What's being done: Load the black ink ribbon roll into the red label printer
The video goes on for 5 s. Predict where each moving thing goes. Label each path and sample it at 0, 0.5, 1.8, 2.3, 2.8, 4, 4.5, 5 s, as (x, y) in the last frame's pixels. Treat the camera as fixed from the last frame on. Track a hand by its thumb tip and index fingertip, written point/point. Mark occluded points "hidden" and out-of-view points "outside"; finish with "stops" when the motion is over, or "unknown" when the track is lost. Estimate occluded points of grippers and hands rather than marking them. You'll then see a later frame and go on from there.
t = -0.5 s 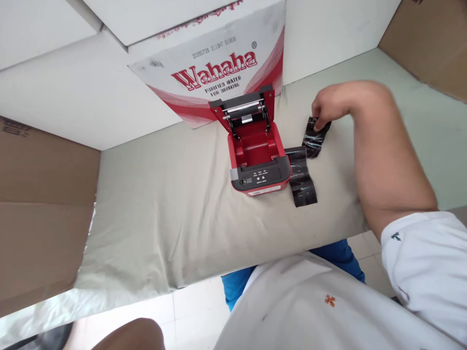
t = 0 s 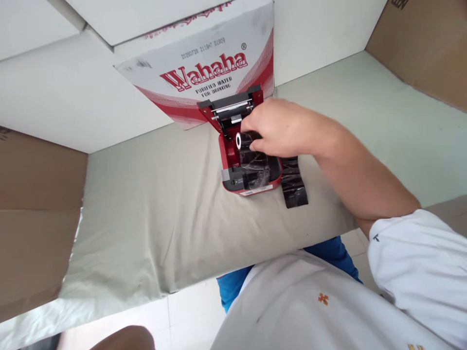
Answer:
black ink ribbon roll: (250, 143) (245, 145) hidden hidden hidden (247, 153) (246, 149) (313, 127)
right hand: (258, 142)/(250, 142) (250, 143)/(240, 139) (263, 149)/(264, 162) (257, 151)/(258, 163) (251, 180)/(261, 186) (256, 150)/(253, 152) (254, 150)/(245, 150) (302, 116)/(311, 121)

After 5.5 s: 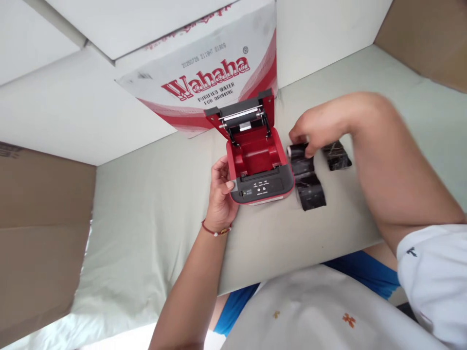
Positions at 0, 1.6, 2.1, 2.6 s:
black ink ribbon roll: (300, 153) (256, 159) (256, 159) hidden
left hand: (233, 182)/(228, 159) (255, 201)/(254, 179) (257, 200)/(272, 192) (257, 201)/(271, 192)
right hand: (309, 155)/(301, 148) (265, 85)/(254, 93) unknown

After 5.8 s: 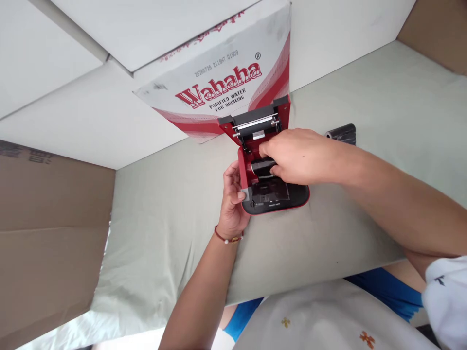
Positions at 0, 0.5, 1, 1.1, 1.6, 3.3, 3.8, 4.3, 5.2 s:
black ink ribbon roll: (341, 134) (341, 134) (345, 140) (351, 143) (275, 162) (270, 179) stops
black ink ribbon roll: (264, 168) (315, 147) (320, 208) stops
left hand: (244, 192)/(239, 163) (244, 191)/(238, 164) (244, 191)/(238, 164) (244, 191)/(239, 164) (244, 189)/(239, 165) (278, 212)/(292, 202) (281, 213)/(293, 204) (240, 189)/(231, 166) (248, 189)/(240, 160)
right hand: (279, 167)/(269, 167) (309, 134)/(314, 132) (330, 104)/(347, 139) (334, 108)/(348, 141) (280, 162)/(269, 162) (275, 160)/(269, 164) (301, 184)/(282, 189) (302, 213)/(269, 213) (296, 176)/(271, 178)

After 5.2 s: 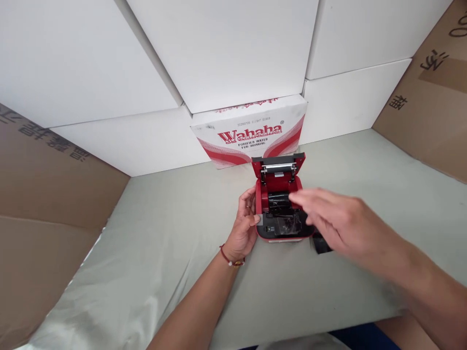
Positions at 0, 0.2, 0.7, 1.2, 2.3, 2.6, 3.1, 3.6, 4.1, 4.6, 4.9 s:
black ink ribbon roll: (280, 200) (278, 203) (278, 200) (319, 187) (344, 243) stops
black ink ribbon roll: (321, 242) (321, 242) (321, 242) (321, 242) (324, 207) (285, 200) (276, 201) (270, 204) stops
left hand: (261, 216)/(255, 191) (262, 217)/(256, 190) (261, 217)/(257, 190) (261, 217)/(256, 191) (263, 216)/(257, 191) (263, 217)/(257, 191) (264, 217)/(258, 191) (267, 233)/(260, 210) (279, 245)/(291, 238) (284, 245)/(292, 244) (280, 245)/(291, 241)
right hand: (306, 211)/(284, 209) (302, 204)/(293, 211) (289, 193)/(285, 199) (321, 192)/(319, 189) (328, 214)/(320, 201) (290, 199)/(283, 195) (277, 197)/(268, 193) (295, 246)/(275, 237) (292, 164)/(286, 143) (296, 222)/(284, 207) (295, 217)/(284, 206)

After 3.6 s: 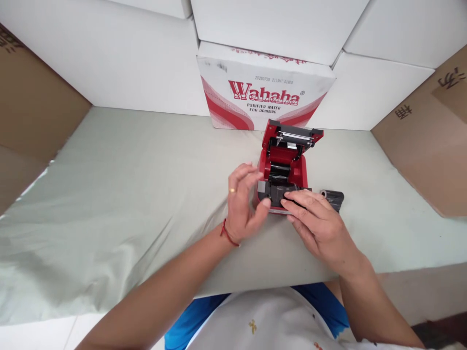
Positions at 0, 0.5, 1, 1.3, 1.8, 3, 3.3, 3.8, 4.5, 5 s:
black ink ribbon roll: (280, 172) (280, 172) (280, 172) (280, 172) (280, 172) (280, 172) (275, 169) (275, 171) (315, 182) (313, 184)
left hand: (267, 200)/(266, 176) (273, 214)/(289, 208) (279, 214)/(290, 213) (275, 213)/(290, 210) (253, 192)/(254, 176) (255, 183)/(257, 167) (270, 204)/(279, 197) (270, 204)/(278, 193) (269, 204)/(274, 187) (270, 204)/(275, 188)
right hand: (291, 216)/(276, 204) (314, 135)/(309, 113) (297, 195)/(288, 180) (297, 190)/(287, 179) (275, 210)/(268, 196) (292, 162)/(284, 164) (283, 171)/(281, 167) (284, 172)/(283, 169) (315, 183)/(314, 177) (330, 198)/(323, 193)

